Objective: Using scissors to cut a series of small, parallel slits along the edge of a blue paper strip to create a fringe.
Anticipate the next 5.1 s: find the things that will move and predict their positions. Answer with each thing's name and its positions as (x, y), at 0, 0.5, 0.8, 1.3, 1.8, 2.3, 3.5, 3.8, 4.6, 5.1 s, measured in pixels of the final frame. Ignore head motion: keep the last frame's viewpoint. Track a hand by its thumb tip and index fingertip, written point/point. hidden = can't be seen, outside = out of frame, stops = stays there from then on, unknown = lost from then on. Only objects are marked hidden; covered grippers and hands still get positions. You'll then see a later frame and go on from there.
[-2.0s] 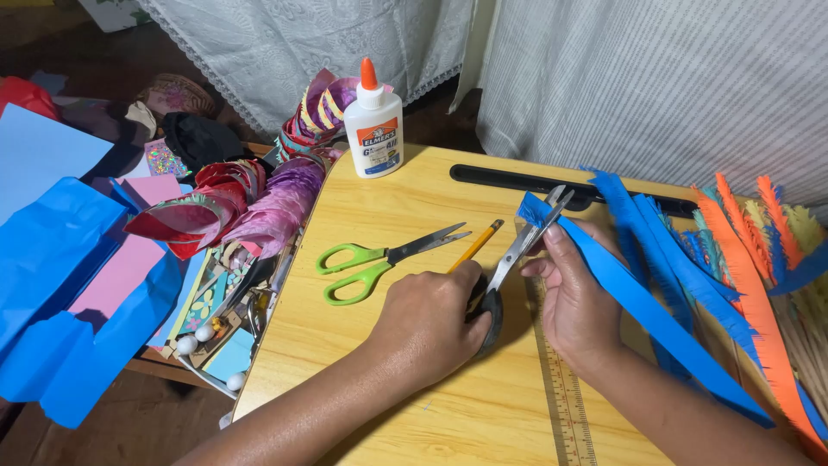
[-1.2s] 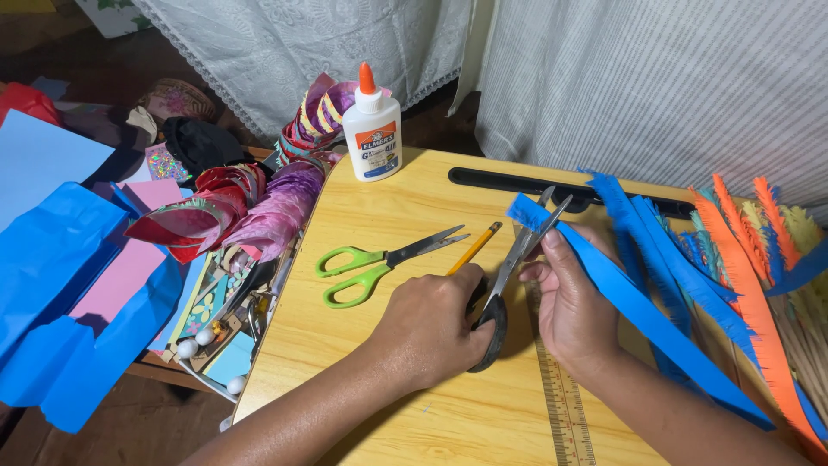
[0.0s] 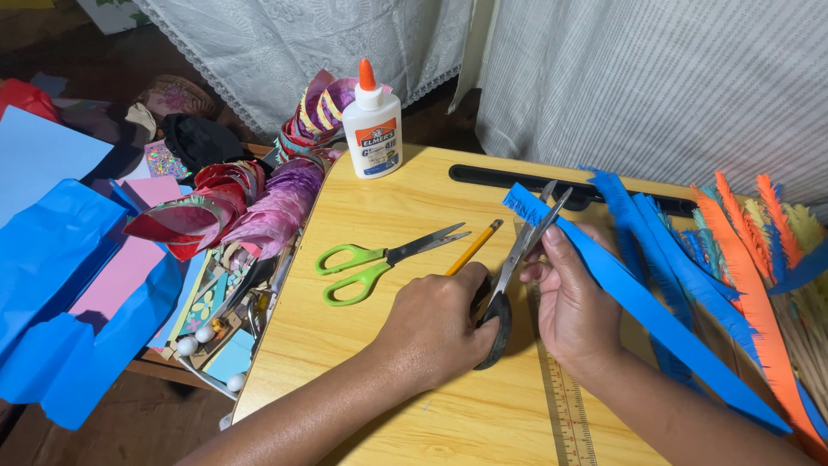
long blue paper strip: (643, 307) (644, 308) (647, 310) (647, 311) (653, 311) (655, 312) (657, 313) (658, 315) stops

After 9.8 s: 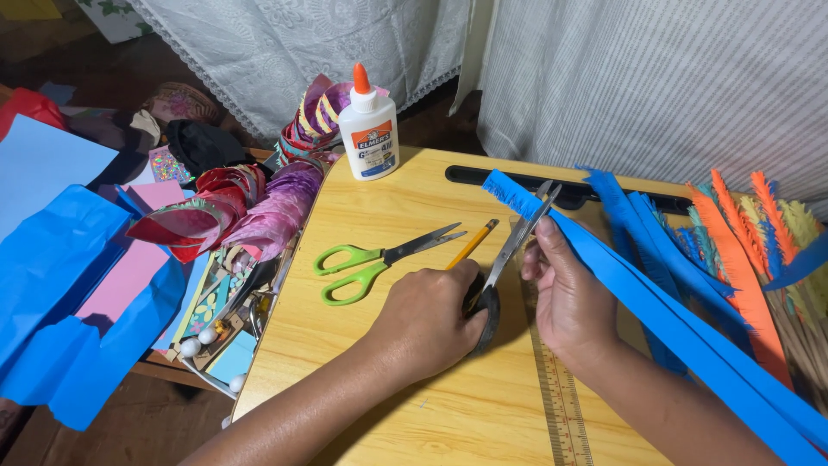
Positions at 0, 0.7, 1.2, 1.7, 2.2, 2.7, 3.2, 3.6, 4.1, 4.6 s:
black-handled scissors: (505, 252) (495, 243) (493, 241) (496, 243) (499, 245) (497, 248) (436, 191) (409, 173) (399, 173) (408, 175)
long blue paper strip: (653, 308) (654, 288) (653, 282) (652, 282) (654, 283) (655, 284) (666, 259) (656, 261) (616, 290) (601, 299)
left hand: (483, 310)/(469, 292) (483, 305)/(468, 292) (474, 303)/(458, 303) (474, 305)/(461, 300) (472, 306)/(458, 295) (471, 306)/(457, 299) (442, 249)/(428, 243) (435, 219)/(423, 217) (438, 212)/(434, 216) (447, 236)/(437, 218)
right hand: (539, 218)/(546, 233) (529, 226)/(552, 194) (532, 232)/(547, 198) (545, 229)/(545, 201) (542, 223)/(551, 205) (542, 222)/(547, 205) (559, 200)/(565, 184) (539, 214)/(542, 197) (520, 236)/(531, 226) (523, 239)/(535, 231)

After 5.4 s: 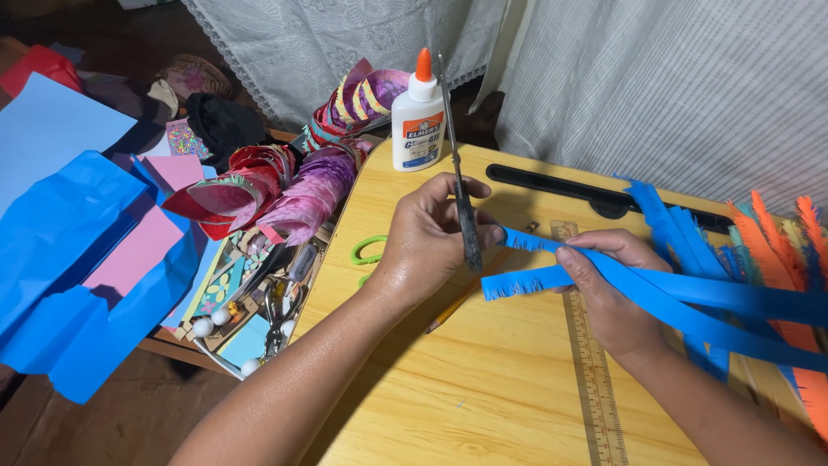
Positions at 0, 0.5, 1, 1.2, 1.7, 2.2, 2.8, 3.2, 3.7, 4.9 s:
black-handled scissors: (457, 163) (459, 160) (458, 161) (461, 163) (478, 175) (481, 170) (557, 267) stops
long blue paper strip: (653, 295) (652, 299) (642, 271) (650, 258) (634, 243) (643, 249) (712, 232) (693, 253) (691, 260) (687, 260)
left hand: (503, 237)/(493, 198) (491, 237)/(486, 198) (494, 236)/(487, 204) (495, 240)/(490, 207) (498, 256)/(499, 223) (501, 249)/(499, 215) (524, 322)/(513, 314) (547, 324)/(525, 309) (558, 321)/(528, 310) (543, 321)/(518, 310)
right hand: (560, 248)/(568, 242) (547, 248)/(557, 237) (547, 244)/(555, 214) (575, 233)/(563, 223) (528, 286)/(522, 275) (547, 263)/(546, 252) (652, 210)/(653, 216) (621, 231)/(627, 229) (617, 236)/(630, 222) (618, 233)/(627, 214)

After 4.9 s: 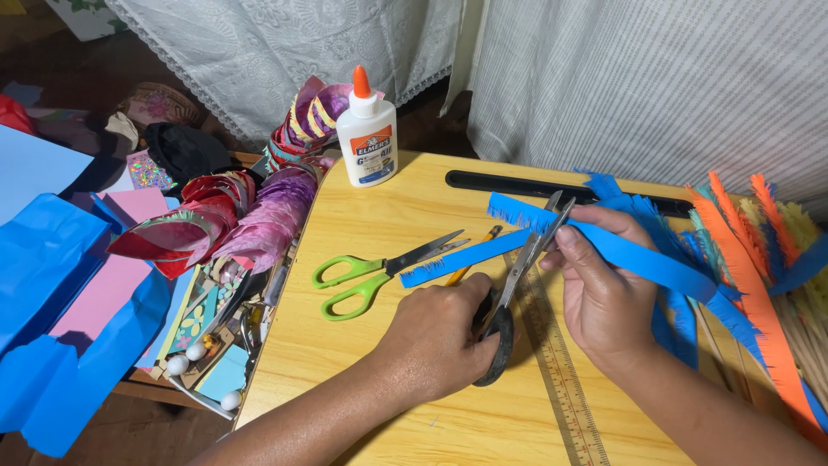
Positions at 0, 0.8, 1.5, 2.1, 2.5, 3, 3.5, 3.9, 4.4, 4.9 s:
left hand: (500, 331)/(476, 321) (502, 332)/(480, 322) (493, 327)/(475, 318) (489, 325)/(477, 316) (487, 328)/(473, 319) (485, 330)/(474, 318) (486, 328)/(475, 321) (486, 328)/(475, 323) (480, 322)/(473, 313) (477, 317)/(474, 301)
right hand: (565, 234)/(572, 215) (562, 237)/(569, 217) (553, 238)/(564, 216) stops

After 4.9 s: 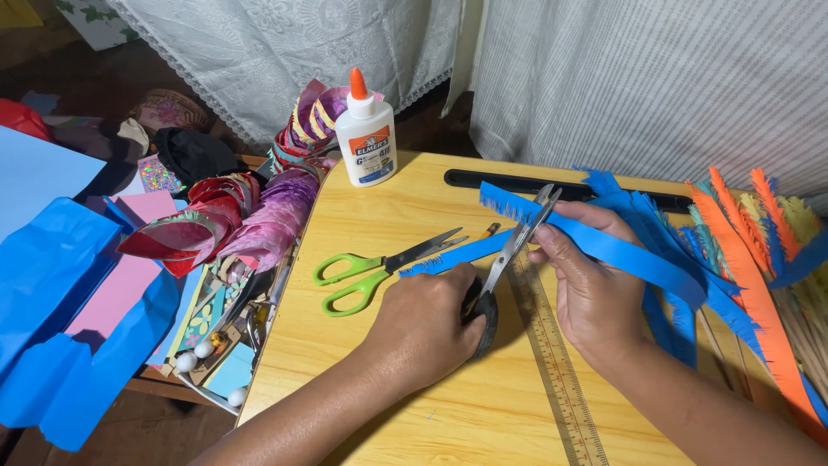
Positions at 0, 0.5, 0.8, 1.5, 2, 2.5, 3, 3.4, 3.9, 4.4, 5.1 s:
left hand: (473, 313)/(470, 296) (480, 322)/(473, 312) (478, 321)/(466, 310) (476, 319)/(478, 295) (475, 317)/(467, 302) (477, 320)/(469, 304) (477, 323)/(467, 317) (477, 324)/(467, 312) (482, 319)/(469, 314) (475, 318)/(473, 307) (478, 319)/(462, 314)

